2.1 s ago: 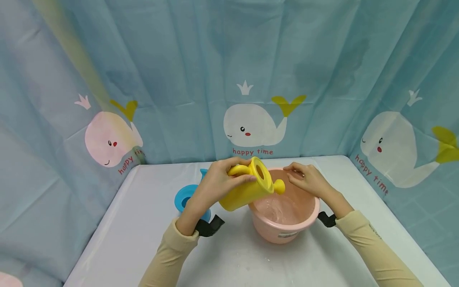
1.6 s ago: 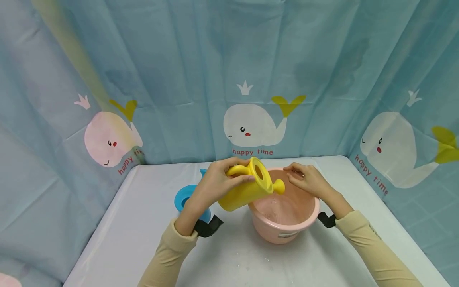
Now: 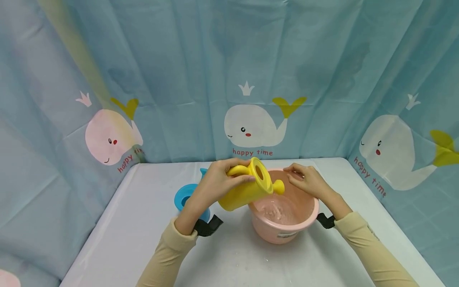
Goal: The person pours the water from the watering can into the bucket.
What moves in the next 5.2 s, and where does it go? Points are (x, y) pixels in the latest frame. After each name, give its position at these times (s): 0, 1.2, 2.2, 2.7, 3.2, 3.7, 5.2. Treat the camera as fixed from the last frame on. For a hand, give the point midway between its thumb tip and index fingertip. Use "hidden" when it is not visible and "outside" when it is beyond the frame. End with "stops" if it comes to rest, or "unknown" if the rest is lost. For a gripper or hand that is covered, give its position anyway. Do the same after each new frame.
yellow watering can: (245, 185) (244, 185) (242, 182) (241, 179) (239, 179) (239, 176) (236, 175)

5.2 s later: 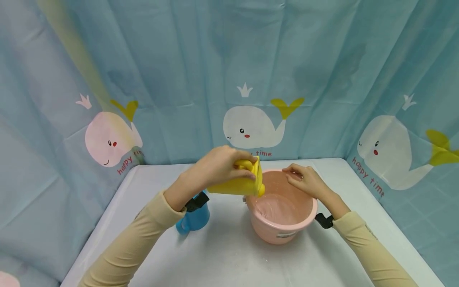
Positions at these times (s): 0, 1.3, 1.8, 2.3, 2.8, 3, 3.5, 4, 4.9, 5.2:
yellow watering can: (235, 175) (234, 175) (234, 175) (233, 175) (233, 175) (233, 176) (231, 174) (227, 172) (217, 174) (210, 178)
left hand: (252, 172) (252, 172) (253, 173) (251, 173) (251, 172) (251, 172) (248, 171) (243, 168) (222, 166) (210, 167)

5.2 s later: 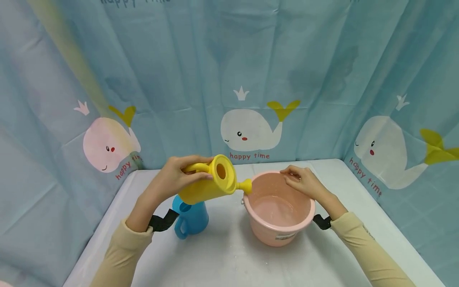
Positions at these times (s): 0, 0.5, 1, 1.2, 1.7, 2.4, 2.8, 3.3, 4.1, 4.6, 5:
yellow watering can: (207, 180) (194, 181) (177, 184) (171, 185) (160, 185) (150, 186) (149, 191) (150, 196) (152, 201) stops
left hand: (206, 170) (182, 170) (158, 173) (150, 175) (133, 179) (120, 191) (121, 197) (124, 203) (127, 209) stops

